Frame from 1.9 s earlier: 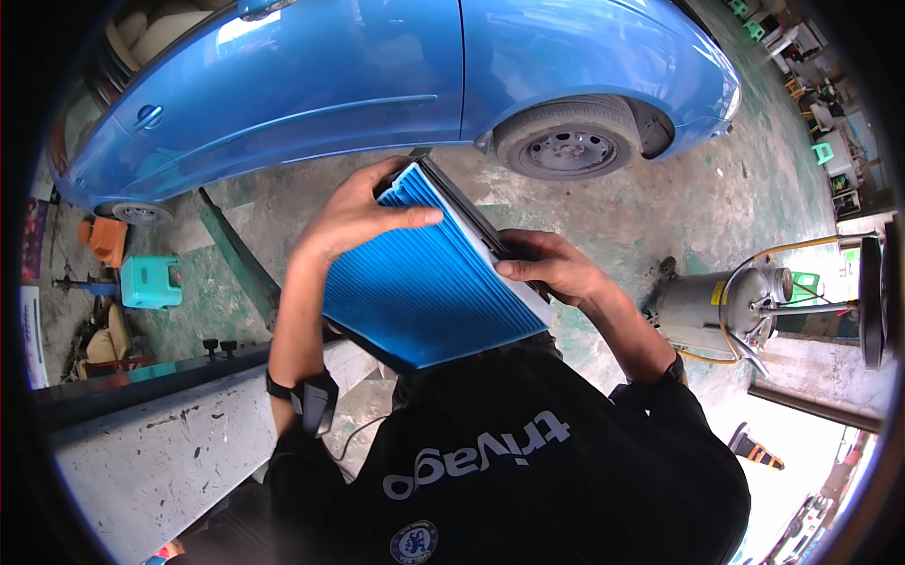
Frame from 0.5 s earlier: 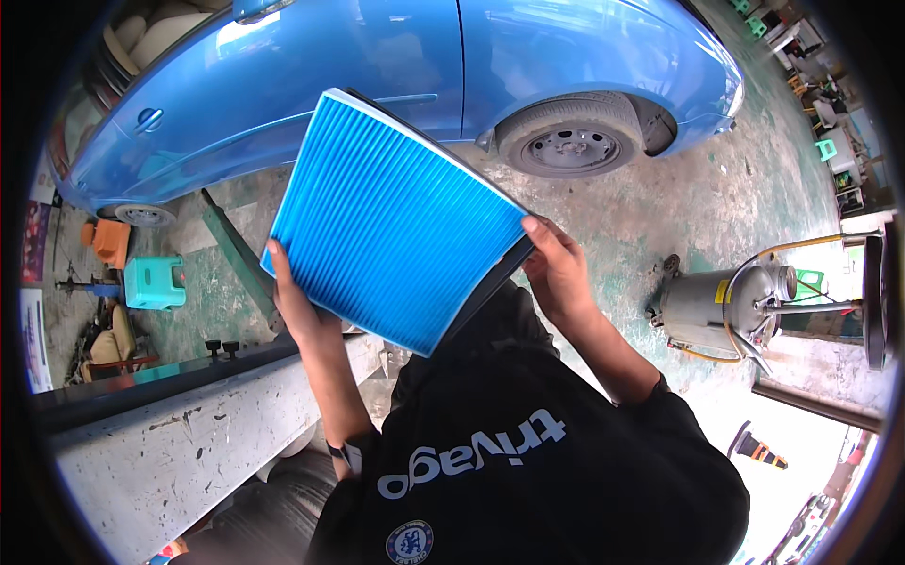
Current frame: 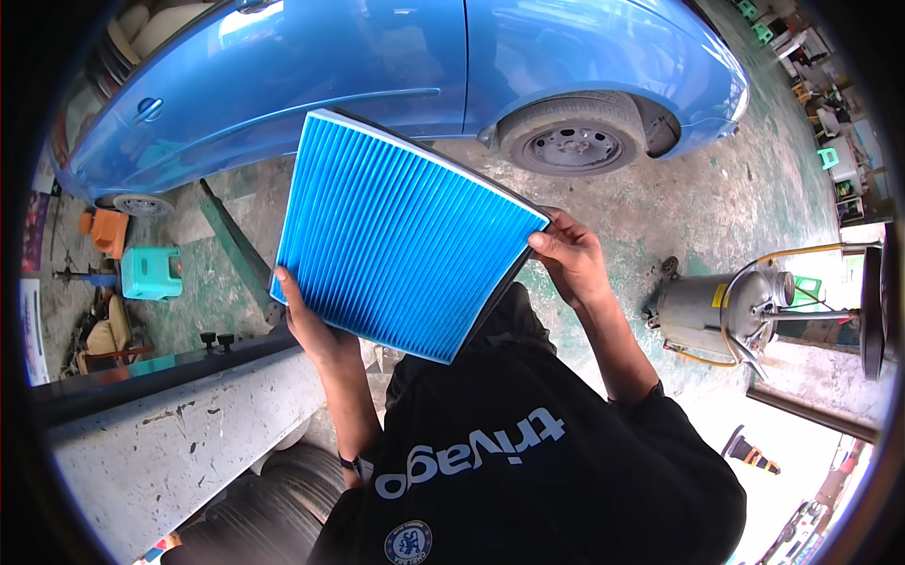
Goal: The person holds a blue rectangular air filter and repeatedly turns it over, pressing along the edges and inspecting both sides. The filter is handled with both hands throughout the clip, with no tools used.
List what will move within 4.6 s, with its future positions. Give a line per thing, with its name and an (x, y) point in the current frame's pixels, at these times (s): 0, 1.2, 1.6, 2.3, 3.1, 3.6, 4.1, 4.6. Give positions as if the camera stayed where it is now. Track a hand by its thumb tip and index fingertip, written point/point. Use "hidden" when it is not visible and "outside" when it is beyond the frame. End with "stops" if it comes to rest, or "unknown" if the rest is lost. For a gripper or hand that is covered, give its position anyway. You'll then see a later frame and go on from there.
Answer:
blue pleated air filter: (400, 240) (460, 232) (427, 261) (416, 271) (419, 250) (423, 187) (421, 234) (389, 250)
black plastic filter frame: (492, 294) (405, 180) (377, 191) (377, 241) (382, 237) (383, 197) (375, 194) (344, 219)
left hand: (277, 272)/(307, 250) (390, 322)/(337, 261) (402, 281)/(358, 243) (321, 271)/(369, 234) (341, 237)/(376, 222) (332, 234)/(352, 249) (290, 280)/(321, 284) (299, 371)/(322, 264)
right hand: (535, 240)/(524, 214) (566, 134)/(546, 70) (428, 298)/(412, 228) (380, 338)/(371, 282) (376, 294)/(367, 269) (361, 304)/(343, 243) (471, 136)/(476, 74) (445, 137)/(437, 83)

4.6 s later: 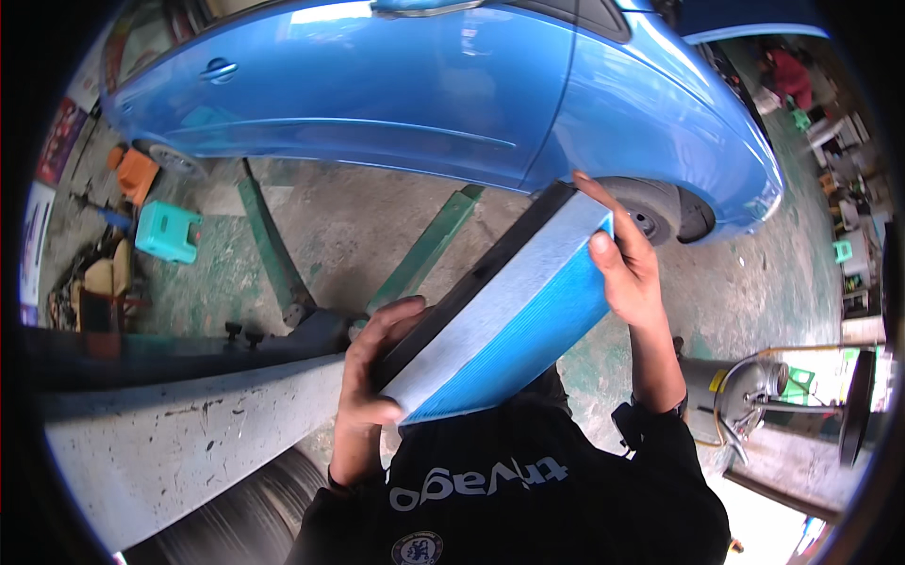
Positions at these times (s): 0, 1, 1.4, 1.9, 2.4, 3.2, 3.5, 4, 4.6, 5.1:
blue pleated air filter: (512, 322) (481, 342) (493, 344) (543, 381) (546, 412) (537, 383) (537, 386) (520, 365) (517, 368) (520, 374)
black plastic filter frame: (474, 282) (435, 322) (454, 338) (485, 367) (497, 402) (515, 378) (511, 387) (476, 372) stops
left hand: (399, 413)/(418, 308) (521, 239)/(516, 245) (494, 233)/(500, 252) (464, 275)/(481, 315) (467, 303)/(485, 349) (493, 327)/(496, 331) (481, 312)/(464, 292) (434, 297)/(459, 282) (447, 303)/(475, 288) (457, 323)/(473, 323)
right hand: (583, 239)/(578, 180) (519, 258)/(513, 220) (513, 268)/(512, 234) (508, 308)/(522, 285) (511, 329)/(523, 316) (528, 334)/(489, 296) (538, 308)/(480, 292) (503, 322)/(504, 283) (489, 360)/(497, 292) (497, 331)/(509, 299)

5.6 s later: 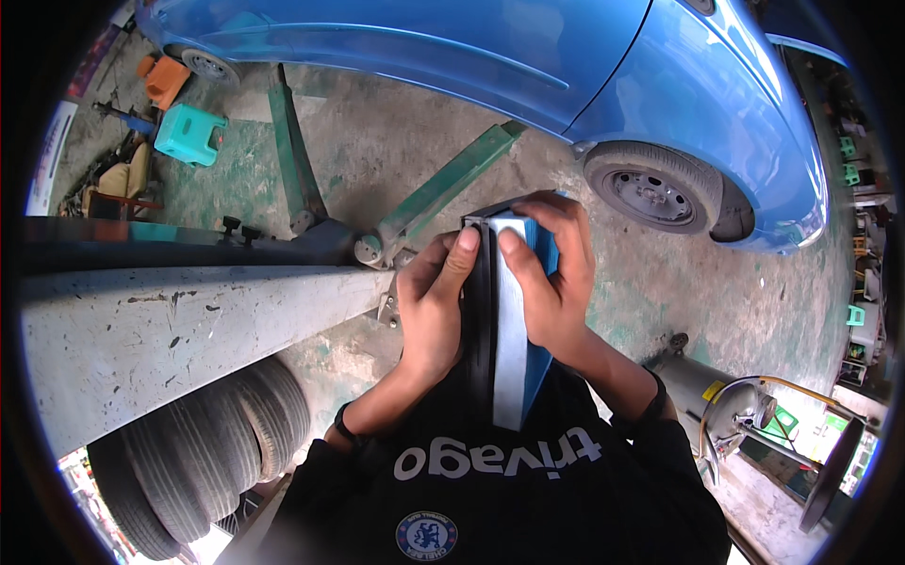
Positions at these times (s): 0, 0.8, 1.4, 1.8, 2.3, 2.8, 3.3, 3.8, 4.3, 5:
blue pleated air filter: (520, 325) (493, 268) (447, 267) (432, 264) (426, 188) (401, 202) (401, 205) (399, 205) (386, 207) (418, 206)
black plastic filter frame: (478, 318) (461, 287) (439, 310) (433, 299) (426, 200) (403, 227) (406, 224) (407, 223) (395, 228) (431, 231)
left hand: (461, 233)/(483, 243) (421, 230)/(436, 229) (395, 287)/(405, 284) (388, 281)/(396, 277) (383, 195)/(390, 199) (404, 213)/(409, 224) (421, 215)/(419, 223) (408, 221)/(417, 217) (427, 222)/(429, 224) (454, 227)/(465, 221)
right hand: (501, 244)/(520, 213) (513, 309)/(512, 269) (491, 312)/(483, 290) (473, 283)/(481, 255) (455, 184)/(451, 180) (431, 204)/(419, 194) (427, 209)/(414, 198) (423, 211)/(406, 201) (426, 214)/(413, 202) (385, 212)/(374, 207)

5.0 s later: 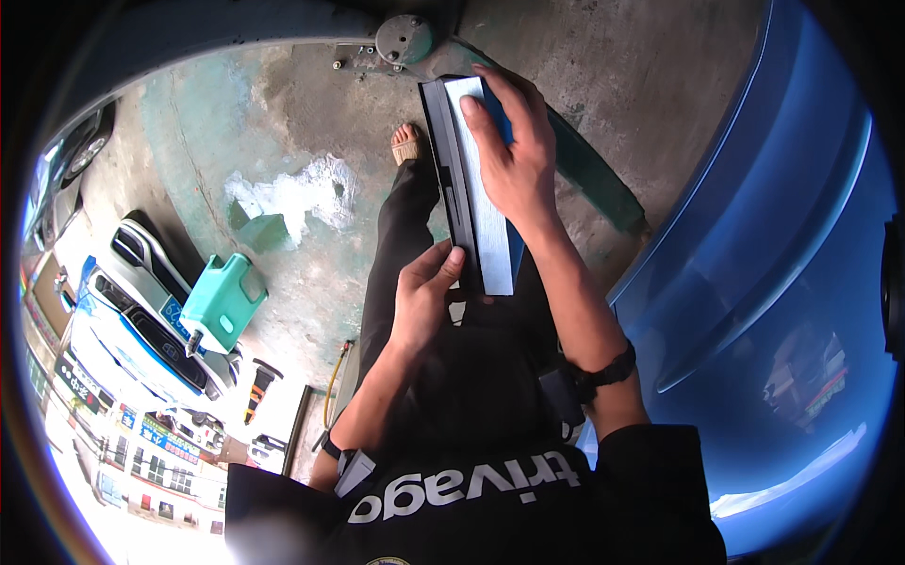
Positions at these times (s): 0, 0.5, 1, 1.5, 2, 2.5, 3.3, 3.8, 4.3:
blue pleated air filter: (489, 191) (462, 227) (435, 230) (446, 228) (444, 224) (443, 237) (444, 248) (453, 265) (453, 276)
black plastic filter frame: (450, 186) (420, 243) (386, 241) (392, 236) (392, 230) (386, 233) (395, 246) (405, 253) (402, 241)
left hand: (457, 248)/(475, 249) (467, 303)/(465, 292) (426, 292)/(430, 311) (432, 292)/(432, 302) (426, 291)/(424, 307) (420, 286)/(411, 312) (438, 329)/(409, 300) (447, 316)/(411, 282) (447, 246)/(416, 239)
right hand: (471, 105)/(482, 73) (481, 276)/(483, 241) (440, 311)/(445, 266) (439, 318)/(451, 264) (444, 306)/(449, 248) (431, 334)/(432, 275) (425, 200)/(427, 162) (400, 178)/(398, 177) (410, 193)/(416, 180)

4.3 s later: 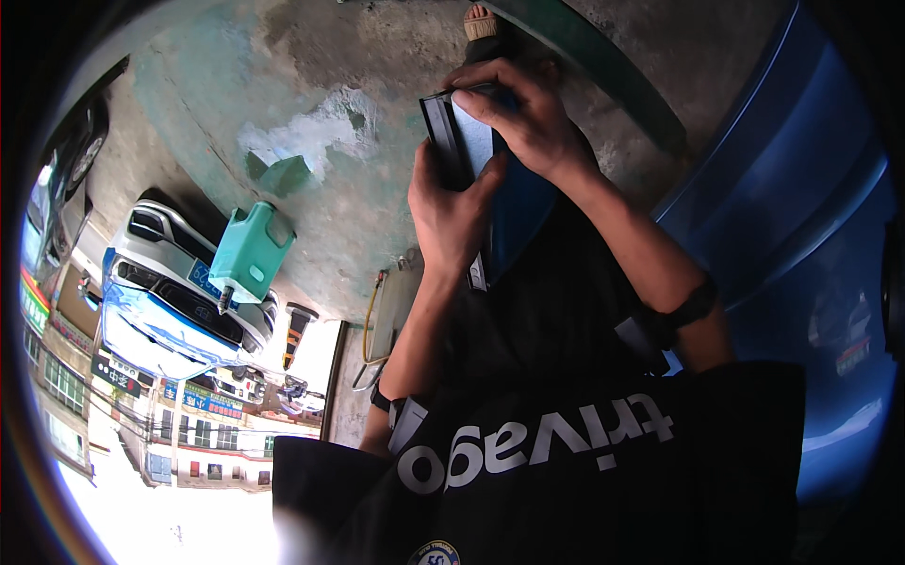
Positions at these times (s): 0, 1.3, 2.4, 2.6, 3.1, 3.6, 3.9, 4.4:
blue pleated air filter: (506, 191) (535, 182) (598, 483) (564, 479) (609, 338) (644, 368) (632, 352) (635, 340)
black plastic filter frame: (447, 155) (472, 163) (407, 492) (378, 475) (415, 335) (453, 366) (420, 369) (770, 330)
left hand: (497, 159)/(460, 154) (513, 196)/(475, 125) outside/(339, 295) unknown
right hand: (454, 102)/(458, 90) (502, 167)/(488, 109) unknown

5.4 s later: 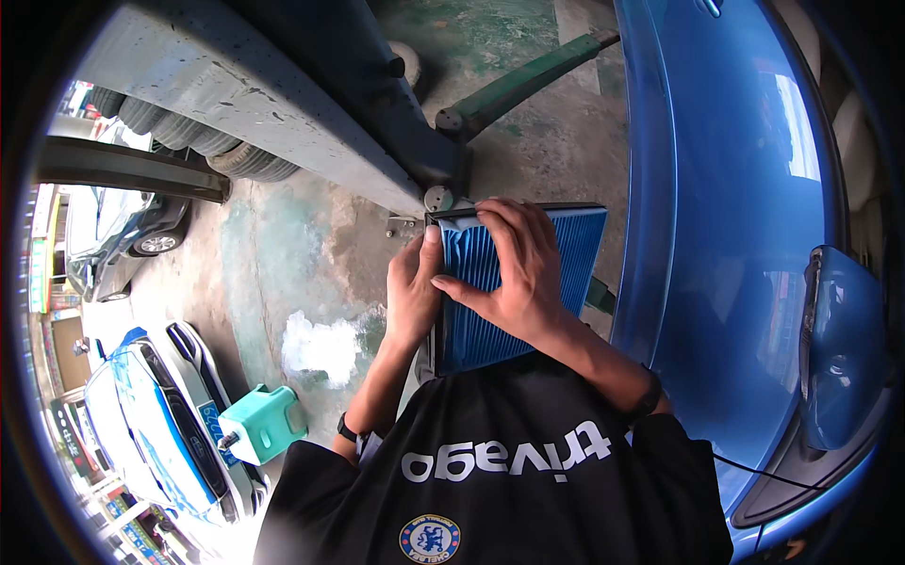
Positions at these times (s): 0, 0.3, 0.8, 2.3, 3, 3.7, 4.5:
blue pleated air filter: (512, 285) (503, 285) (555, 217) (516, 247) (526, 259) (525, 266) (531, 261)
black plastic filter frame: (438, 290) (425, 288) (431, 281) (460, 180) (490, 179) (503, 184) (509, 187)
left hand: (431, 229)/(450, 246) (397, 223)/(429, 237) (401, 231)/(400, 240) (414, 224)/(428, 222) (439, 233)/(410, 196) (381, 242)/(413, 214) (406, 234)/(434, 226)
right hand: (449, 279)/(489, 211) (453, 302)/(478, 227) (659, 150)/(651, 136) (604, 249)/(603, 225) (614, 249)/(607, 228) (602, 259)/(608, 232) (631, 190)/(619, 212)

